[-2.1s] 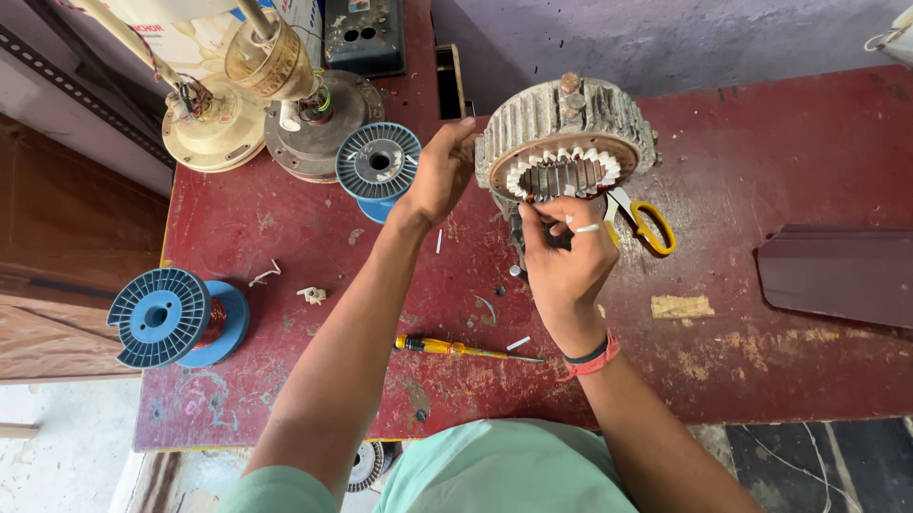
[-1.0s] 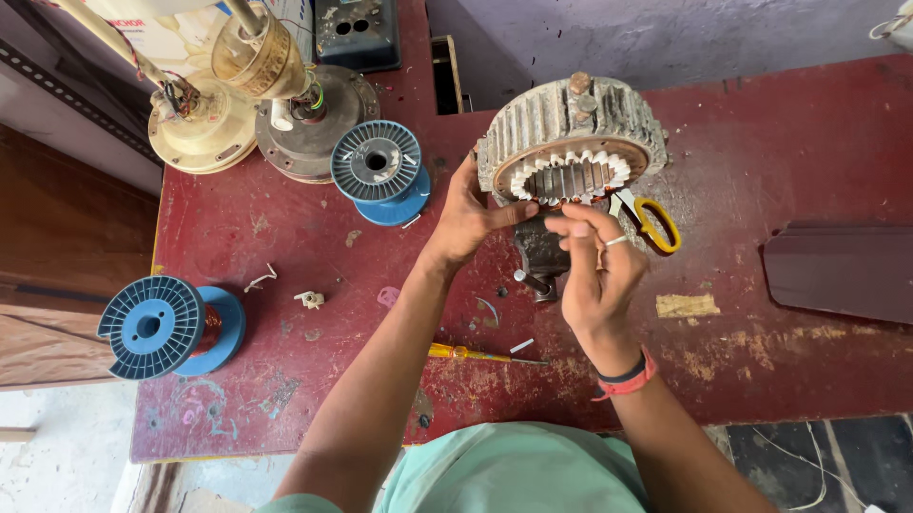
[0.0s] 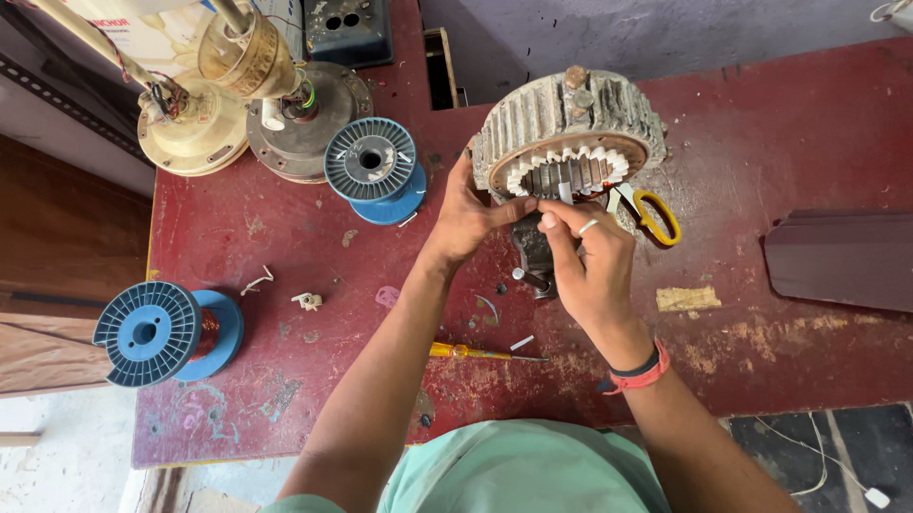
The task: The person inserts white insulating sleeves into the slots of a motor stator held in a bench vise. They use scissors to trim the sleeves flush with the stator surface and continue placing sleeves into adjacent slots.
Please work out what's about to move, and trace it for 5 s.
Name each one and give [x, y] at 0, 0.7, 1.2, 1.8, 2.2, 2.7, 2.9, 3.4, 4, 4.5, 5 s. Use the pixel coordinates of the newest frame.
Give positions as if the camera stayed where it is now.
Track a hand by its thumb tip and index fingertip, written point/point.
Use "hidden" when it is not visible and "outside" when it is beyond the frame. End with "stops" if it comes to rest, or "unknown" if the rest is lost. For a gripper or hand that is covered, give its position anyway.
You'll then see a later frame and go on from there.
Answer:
white insulating sleeve: [565, 194] [577, 215] [539, 206] [542, 200] [533, 198] [529, 195] [530, 195] [528, 214] [529, 214] [534, 207] [536, 209]
left hand: [533, 207]/[510, 137] [535, 206]/[511, 133] [530, 205]/[515, 142] [534, 209]/[517, 142] [530, 208]/[513, 140] [526, 209]/[513, 138] [524, 210]/[513, 138] [524, 206]/[513, 137] [525, 210]/[513, 140] [510, 211]/[506, 136] [499, 198]/[501, 141]
right hand: [548, 216]/[542, 201] [581, 221]/[577, 208] [540, 216]/[551, 200] [542, 210]/[550, 199] [533, 210]/[540, 195] [529, 200]/[533, 190] [531, 201]/[535, 194] [528, 197]/[530, 192] [531, 197]/[533, 200] [537, 194]/[544, 189] [537, 201]/[546, 192]

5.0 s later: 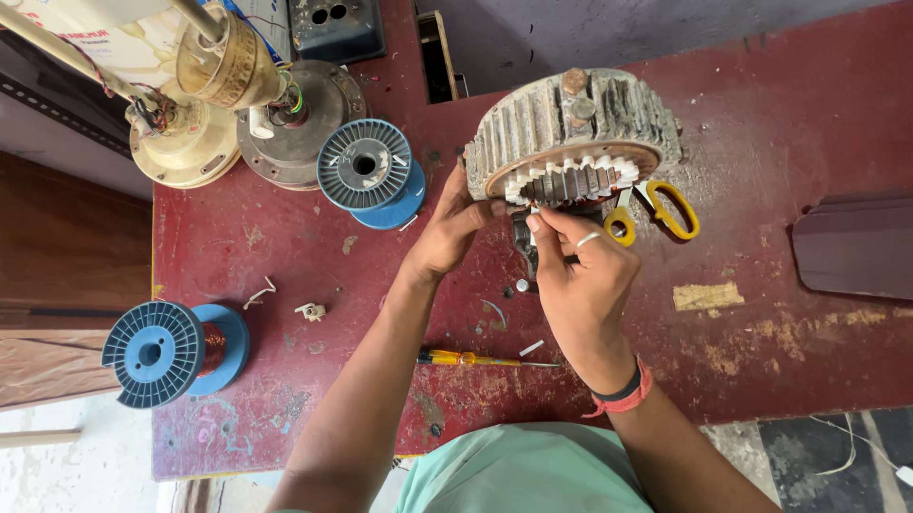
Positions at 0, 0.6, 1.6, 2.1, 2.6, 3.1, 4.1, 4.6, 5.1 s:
white insulating sleeve: [534, 227] [538, 229] [534, 229] [532, 228] [534, 229] [538, 240] [548, 261] [544, 236] [578, 240]
left hand: [496, 210]/[496, 148] [498, 212]/[497, 150] [498, 213]/[493, 150] [498, 213]/[498, 151] [498, 216]/[497, 142] [480, 230]/[475, 136] [503, 240]/[494, 156] [516, 247]/[506, 255] [549, 233]/[484, 245]
right hand: [534, 219]/[544, 208] [538, 215]/[541, 205] [532, 208]/[536, 209] [532, 209]/[537, 209] [532, 210]/[540, 208] [529, 224]/[534, 212] [542, 249]/[539, 240] [541, 229]/[538, 218] [581, 234]/[564, 220]

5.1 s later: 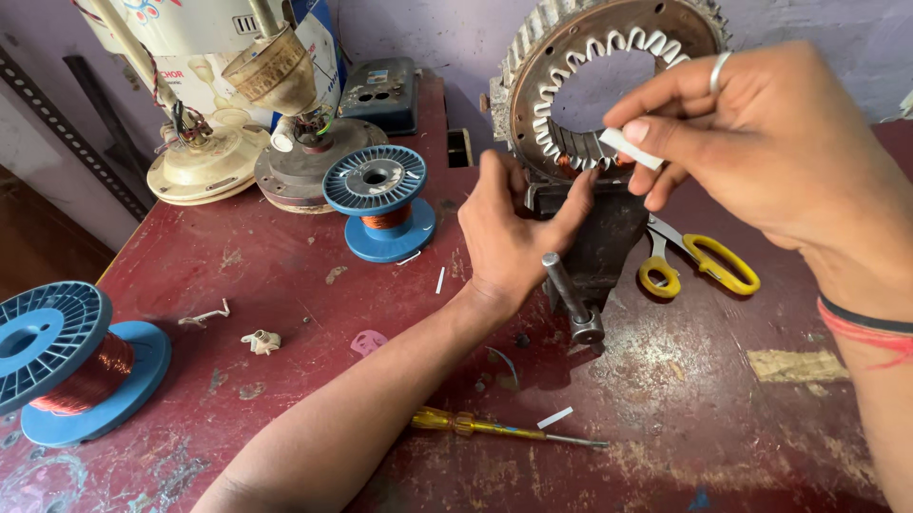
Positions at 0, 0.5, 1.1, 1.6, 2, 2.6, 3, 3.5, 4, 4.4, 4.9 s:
white insulating sleeve: [631, 148] [615, 147] [569, 161] [554, 165] [551, 163] [554, 163] [556, 162] [562, 169] [565, 167] [563, 171] [560, 173]
left hand: [591, 177]/[514, 189] [566, 171]/[476, 99] [562, 169]/[491, 98] [565, 171]/[491, 98] [569, 174]/[493, 101] [569, 177]/[489, 100] [575, 181]/[495, 99] [574, 181]/[492, 102] [571, 179]/[494, 100] [568, 180]/[495, 101] [576, 180]/[496, 106]
right hand: [636, 130]/[613, 125] [638, 143]/[609, 136] [576, 168]/[575, 149] [556, 182]/[561, 172] [558, 189]/[559, 177] [555, 193]/[557, 174] [554, 182]/[560, 168] [557, 181]/[561, 160] [562, 171]/[556, 157] [558, 187]/[550, 157] [571, 191]/[568, 155]

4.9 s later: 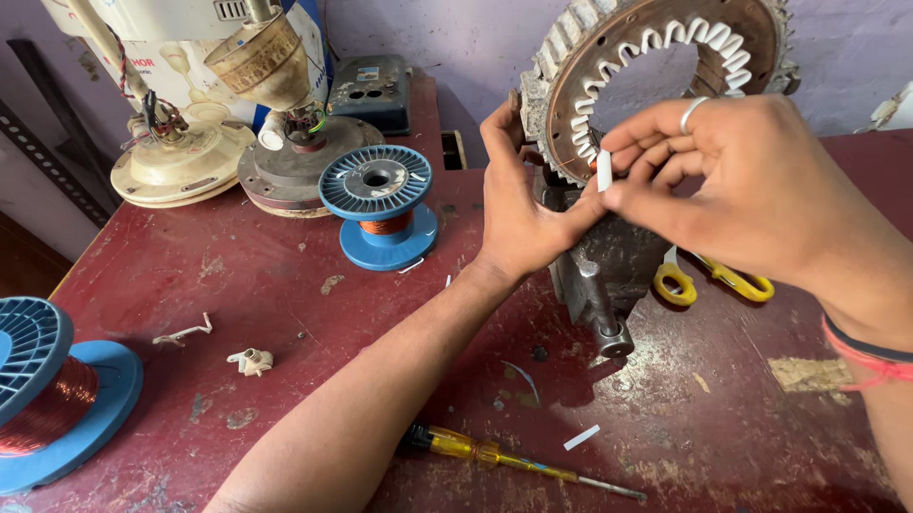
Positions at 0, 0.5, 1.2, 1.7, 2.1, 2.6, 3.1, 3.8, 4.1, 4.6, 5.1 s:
white insulating sleeve: [605, 170] [612, 166] [614, 166] [625, 151] [676, 198] [596, 292] [593, 321] [600, 319] [608, 323] [543, 273] [521, 263]
left hand: [612, 179]/[525, 99] [608, 179]/[526, 96] [609, 175]/[524, 97] [606, 174]/[529, 99] [525, 126]/[450, 82] [566, 277]/[559, 309] [577, 310]/[577, 310] [595, 325]/[582, 329] [601, 337]/[589, 328] [535, 280]/[532, 240] [520, 270]/[525, 241]
right hand: [619, 189]/[612, 150] [626, 191]/[612, 158] [630, 188]/[614, 158] [651, 147]/[631, 128] [684, 194]/[702, 189] [617, 299]/[649, 315] [605, 345]/[609, 307] [616, 330]/[612, 318] [618, 324]/[623, 323] [696, 235]/[711, 216] [692, 284]/[709, 243]

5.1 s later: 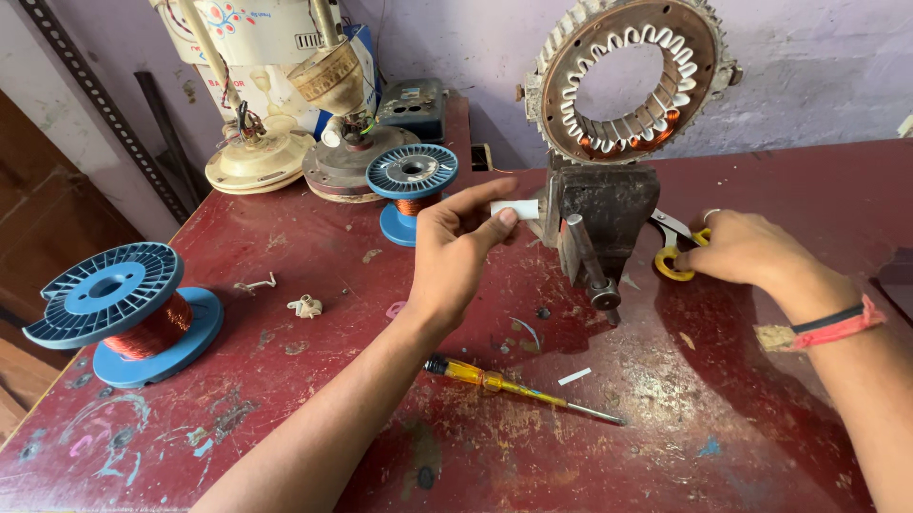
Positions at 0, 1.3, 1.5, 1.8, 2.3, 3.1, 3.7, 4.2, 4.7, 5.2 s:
white insulating sleeve: [515, 209] [462, 171] [468, 171] [476, 175] [482, 188] [486, 196] [494, 203] [493, 202] [491, 205] [507, 217]
yellow-handled scissors: [688, 238] [565, 261] [550, 273] [534, 280] stops
left hand: [514, 213]/[519, 193] [471, 179]/[481, 177] [474, 181]/[484, 176] [484, 185]/[493, 187] [493, 195]/[490, 204] [486, 198]/[490, 209] [497, 206]/[498, 222] [494, 206]/[496, 218] [485, 191]/[490, 198] [502, 204]/[505, 210]
right hand: [682, 260]/[700, 227] [545, 340]/[537, 235] [534, 344]/[523, 249] [526, 352]/[511, 267] [537, 336]/[511, 270] [528, 332]/[507, 287] [530, 330]/[512, 301] [525, 339]/[512, 308] [524, 335]/[507, 306] [535, 326]/[515, 311]

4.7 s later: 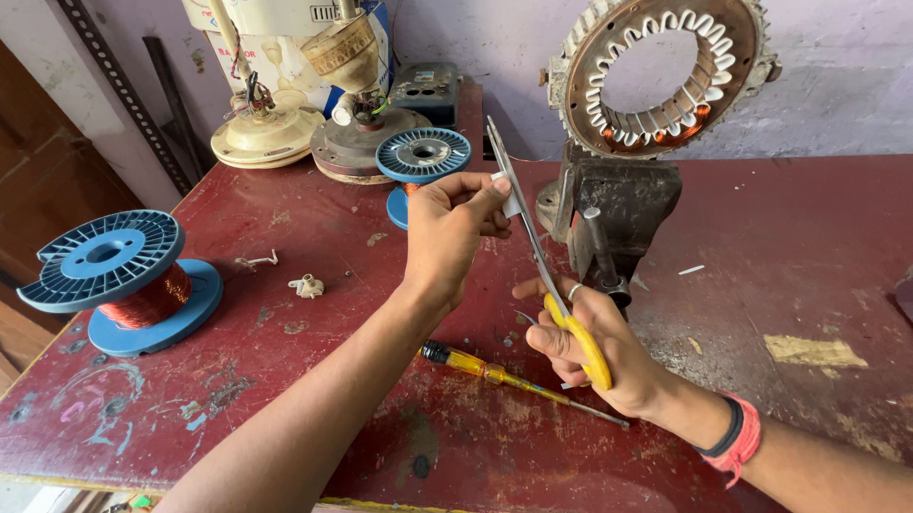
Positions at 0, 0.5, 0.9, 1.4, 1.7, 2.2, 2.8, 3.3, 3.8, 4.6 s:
white insulating sleeve: [508, 195] [524, 208] [522, 209] [528, 217] [529, 216] [531, 224] [530, 225] [535, 232] [516, 207] [498, 183]
yellow-handled scissors: [548, 279] [555, 278] [552, 278] [554, 277] [554, 279] [557, 278] [556, 281] [557, 279] [772, 226] [726, 235]
left hand: [504, 180]/[507, 188] [520, 195]/[522, 201] [521, 195]/[523, 203] [523, 202]/[527, 215] [523, 202]/[527, 217] [525, 210]/[527, 220] [524, 211]/[527, 223] [531, 218]/[531, 231] [511, 194]/[509, 189] [492, 185]/[486, 181]
right hand: [537, 332]/[517, 300] [550, 323]/[526, 306] [541, 330]/[530, 312] [554, 323]/[532, 313] [547, 327]/[538, 317] [548, 325]/[537, 314] [538, 330]/[543, 314] [550, 323]/[546, 315] [703, 231]/[742, 199] [719, 251]/[750, 237]

